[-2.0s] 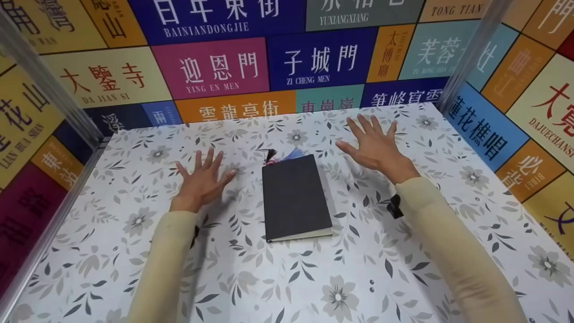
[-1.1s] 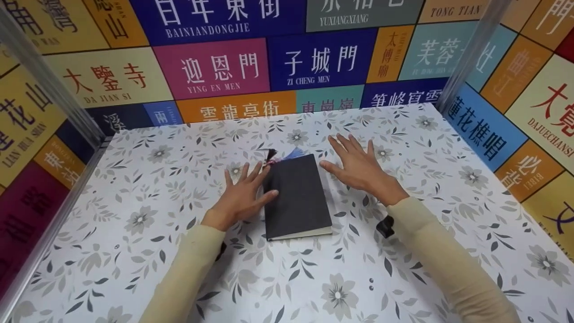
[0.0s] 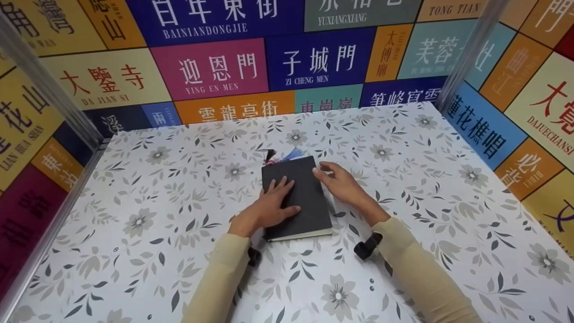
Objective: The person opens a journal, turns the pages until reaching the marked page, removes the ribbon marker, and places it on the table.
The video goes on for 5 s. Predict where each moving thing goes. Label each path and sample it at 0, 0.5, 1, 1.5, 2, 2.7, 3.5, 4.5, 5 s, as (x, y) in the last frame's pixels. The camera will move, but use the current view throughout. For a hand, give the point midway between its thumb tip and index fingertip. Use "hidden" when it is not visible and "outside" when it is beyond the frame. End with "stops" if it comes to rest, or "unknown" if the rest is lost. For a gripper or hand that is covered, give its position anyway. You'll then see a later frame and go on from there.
black hardcover journal: (297, 199) (296, 201) (297, 201) (296, 200) (295, 197) (291, 200) (282, 199) (266, 201) (266, 202)
right hand: (322, 162) (325, 171) (325, 180) (322, 177) (321, 170) (302, 171) (297, 200) (303, 209) (302, 208)

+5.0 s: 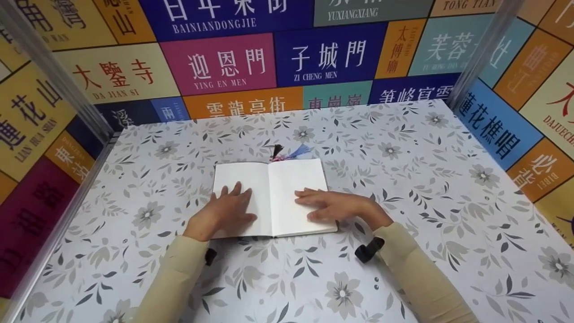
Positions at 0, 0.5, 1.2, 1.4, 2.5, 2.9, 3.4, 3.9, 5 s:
left hand: (258, 197) (280, 197) (288, 196) (289, 194) unknown
right hand: (308, 204) (309, 206) (309, 206) (309, 205) (310, 217) (309, 215) (316, 212) (322, 195) (327, 171)

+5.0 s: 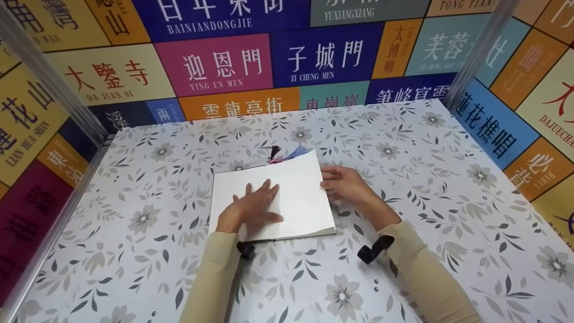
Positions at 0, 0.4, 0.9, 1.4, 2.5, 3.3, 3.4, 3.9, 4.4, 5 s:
left hand: (285, 197) (285, 196) (283, 194) (274, 179) (252, 160) (233, 192) (239, 195) (256, 197) (271, 200) (269, 199)
right hand: (325, 172) (325, 176) (325, 171) (311, 170) (274, 219) (293, 207) (294, 206) (296, 211) unknown

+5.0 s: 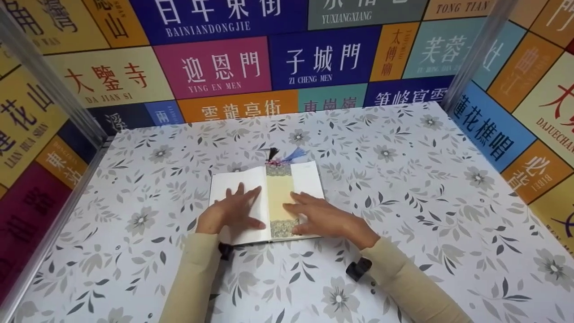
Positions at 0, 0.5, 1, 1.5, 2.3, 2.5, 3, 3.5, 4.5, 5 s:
pale yellow bookmark with dark tassel: (281, 201) (281, 201) (283, 199) (286, 202) (282, 198) (279, 191) (283, 165) (308, 141) (351, 159) (353, 181)
right hand: (294, 213) (296, 187) (293, 192) (296, 199) (294, 185) (292, 179) (299, 155) (325, 132) (369, 151) (370, 171)

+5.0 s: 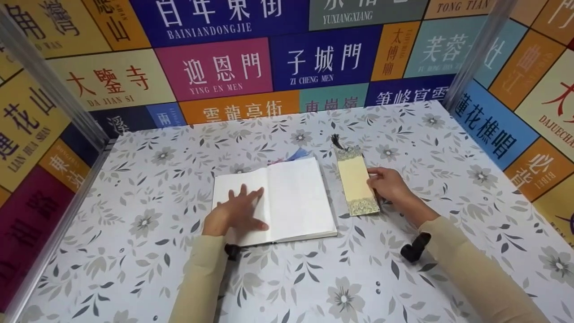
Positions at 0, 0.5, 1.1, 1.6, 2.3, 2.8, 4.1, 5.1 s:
right hand: (373, 171) (373, 180) (372, 180) (367, 176) (316, 182) (301, 203) (303, 223) (322, 202)

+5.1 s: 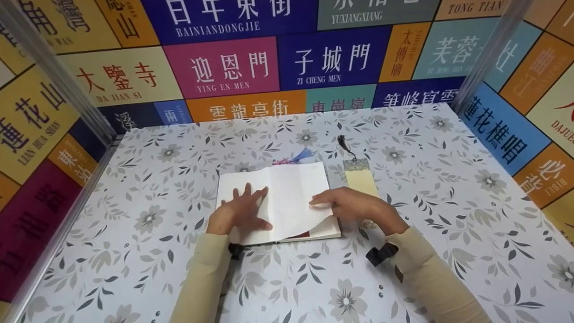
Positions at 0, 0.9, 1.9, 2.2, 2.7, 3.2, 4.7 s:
right hand: (327, 203) (332, 166) (323, 174) (314, 166) (286, 184) (259, 200) (300, 188)

